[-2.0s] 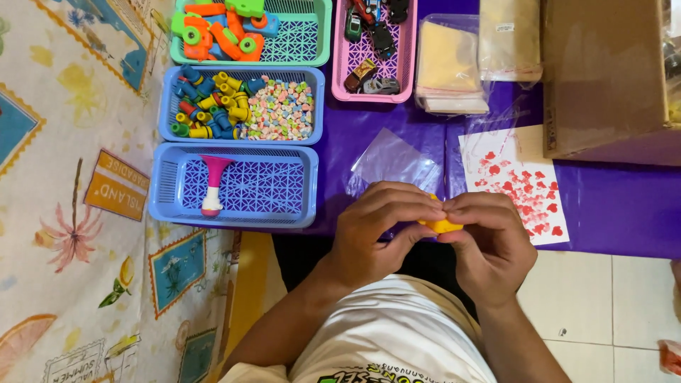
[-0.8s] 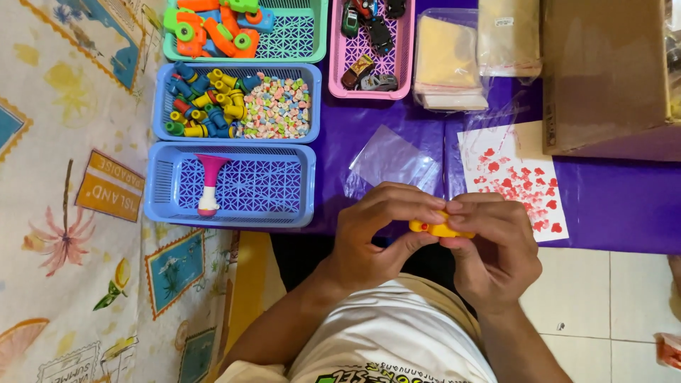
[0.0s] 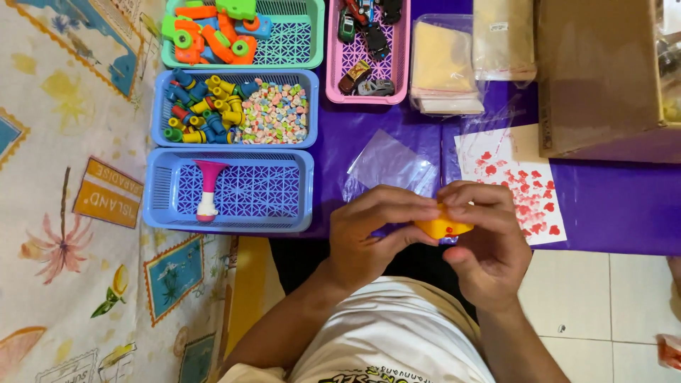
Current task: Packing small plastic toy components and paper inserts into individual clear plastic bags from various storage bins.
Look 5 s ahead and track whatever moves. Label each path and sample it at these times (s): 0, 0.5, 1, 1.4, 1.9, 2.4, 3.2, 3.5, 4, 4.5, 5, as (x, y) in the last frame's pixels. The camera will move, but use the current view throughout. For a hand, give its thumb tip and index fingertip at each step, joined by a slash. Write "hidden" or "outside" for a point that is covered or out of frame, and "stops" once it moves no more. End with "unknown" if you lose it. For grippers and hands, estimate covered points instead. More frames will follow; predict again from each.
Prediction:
yellow toy camera with red lens: (443, 223) (439, 224) (441, 224) (445, 226) (446, 222) (439, 224) (447, 236) (445, 227) (445, 208) (435, 201) (425, 199)
left hand: (440, 233)/(435, 211) (431, 226)/(433, 207) (434, 222)/(438, 211) (448, 234)/(445, 209) (442, 237)/(443, 210) (442, 250)/(439, 214) (451, 250)/(451, 220) (443, 240)/(442, 214) (418, 236)/(415, 169) (424, 213)/(418, 186) (428, 197)/(412, 182)
right hand: (450, 248)/(451, 213) (431, 239)/(442, 210) (440, 231)/(448, 211) (465, 233)/(458, 215) (484, 227)/(470, 212) (473, 229)/(463, 215) (474, 250)/(467, 222) (473, 226)/(455, 213) (449, 222)/(465, 219) (452, 199)/(447, 173) (455, 189)/(436, 172)

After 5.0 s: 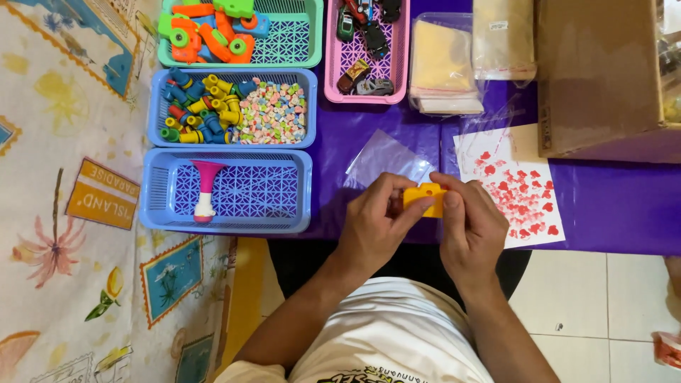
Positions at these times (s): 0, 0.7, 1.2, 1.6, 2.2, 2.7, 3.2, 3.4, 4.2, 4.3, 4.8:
yellow toy camera with red lens: (425, 200) (431, 214) (435, 204) (418, 201) (418, 206) (425, 202) (426, 205) (425, 205) (423, 209) (415, 216) (432, 203)
left hand: (427, 198)/(411, 182) (432, 209)/(419, 196) (419, 211)/(421, 187) (397, 194)/(403, 179) (394, 198)/(402, 186) (405, 212)/(408, 204) (428, 222)/(420, 176) (420, 214)/(421, 176) (413, 203)/(411, 186) (408, 200)/(405, 190) (427, 215)/(407, 188)
right hand: (455, 190)/(436, 172) (470, 207)/(445, 185) (428, 213)/(441, 173) (457, 205)/(426, 177) (456, 207)/(423, 179) (446, 213)/(427, 174) (437, 215)/(432, 186) (435, 214)/(432, 185) (433, 217)/(426, 187) (423, 223)/(416, 193) (455, 194)/(465, 177)

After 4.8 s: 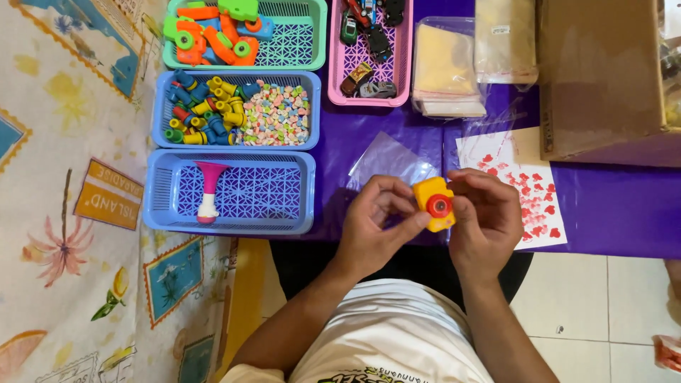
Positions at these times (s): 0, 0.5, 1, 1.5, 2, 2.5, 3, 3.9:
left hand: (430, 217)/(410, 190) (425, 223)/(407, 184) (424, 223)/(423, 187) (419, 224)/(422, 184) (415, 226)/(415, 185) (424, 228)/(419, 187) (420, 224)/(420, 188) (422, 231)/(419, 188)
right hand: (458, 195)/(468, 178) (427, 220)/(434, 191) (426, 220)/(444, 195) (422, 223)/(438, 201) (423, 221)/(438, 200) (433, 225)/(437, 194) (432, 222)/(435, 202) (436, 232)/(443, 192)

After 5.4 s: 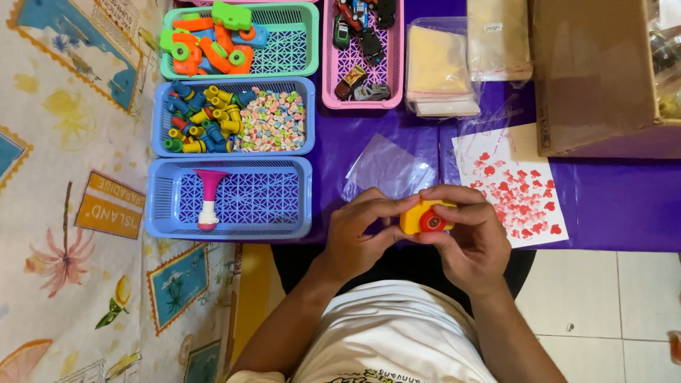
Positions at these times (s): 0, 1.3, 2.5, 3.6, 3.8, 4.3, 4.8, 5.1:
yellow toy camera with red lens: (428, 218) (450, 196) (412, 188) (398, 183) (398, 182) (384, 182) (382, 171) (384, 171)
left hand: (417, 233)/(413, 197) (399, 195)/(392, 190) (400, 195)/(399, 184) (402, 202)/(393, 172) (397, 203)/(389, 190) (370, 196)/(367, 191) (372, 185)/(363, 169) (381, 207)/(374, 198)
right hand: (423, 234)/(439, 211) (446, 198)/(456, 175) (418, 206)/(417, 182) (405, 197)/(422, 189) (412, 196)/(418, 189) (403, 206)/(409, 189) (400, 186)/(399, 176) (406, 183)/(407, 176)

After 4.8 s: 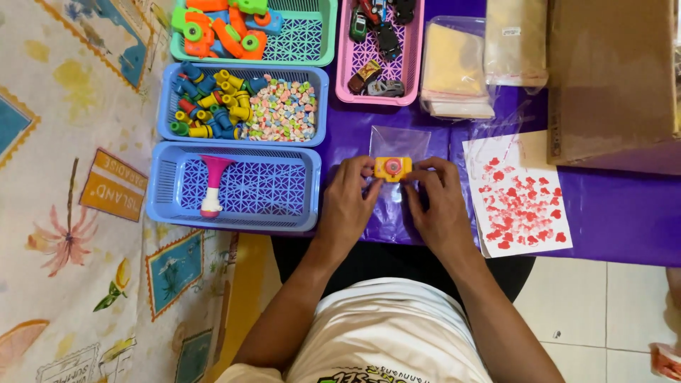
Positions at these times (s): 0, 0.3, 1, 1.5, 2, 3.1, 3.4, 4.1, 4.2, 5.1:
yellow toy camera with red lens: (393, 168) (394, 168) (398, 165) (394, 147) (393, 147) (416, 158) (415, 170) (421, 196) (419, 188) (425, 200)
small clear plastic bag: (398, 162) (399, 164) (401, 163) (401, 160) (396, 161) (415, 164) (421, 177) (429, 191) (438, 173) (427, 191)
left hand: (381, 181)/(373, 164) (388, 204)/(383, 194) (386, 204)/(393, 192) (384, 210)/(393, 195) (383, 210)/(390, 201) (417, 149)/(416, 132) (419, 166)/(412, 137) (415, 192)/(418, 158) (408, 188)/(413, 157) (412, 192)/(412, 175)
right hand: (409, 184)/(409, 174) (415, 181)/(417, 174) (421, 195)/(398, 182) (383, 213)/(395, 162) (391, 209)/(382, 164) (433, 206)/(431, 184) (448, 194)/(444, 167) (473, 188)/(464, 177) (486, 188)/(498, 158) (457, 190)/(453, 191)

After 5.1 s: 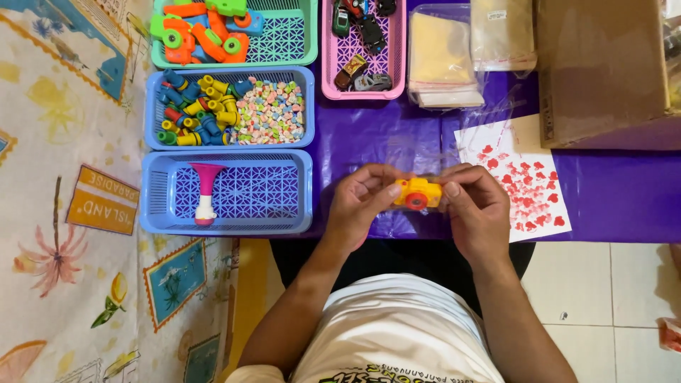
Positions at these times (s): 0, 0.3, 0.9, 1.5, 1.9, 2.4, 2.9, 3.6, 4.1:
yellow toy camera with red lens: (417, 194) (415, 197) (412, 204) (405, 211) (403, 209) (408, 208) (409, 211) (401, 209) (397, 207)
small clear plastic bag: (418, 185) (415, 184) (410, 187) (406, 192) (408, 197) (411, 199) (413, 201) (410, 197) (411, 204)
left hand: (403, 186)/(402, 170) (402, 187)/(400, 177) (386, 181)/(393, 172) (388, 181)/(388, 169) (391, 186)/(395, 178) (386, 182)/(393, 170) (393, 191)/(394, 178) (391, 187)/(391, 180) (417, 206)/(416, 198)
right hand: (448, 182)/(444, 183) (442, 183)/(444, 186) (439, 187)/(438, 192) (437, 191)/(434, 200) (445, 185)/(435, 177) (445, 185)/(441, 183) (446, 183)/(440, 185) (446, 189)/(448, 171) (426, 204)/(421, 199)

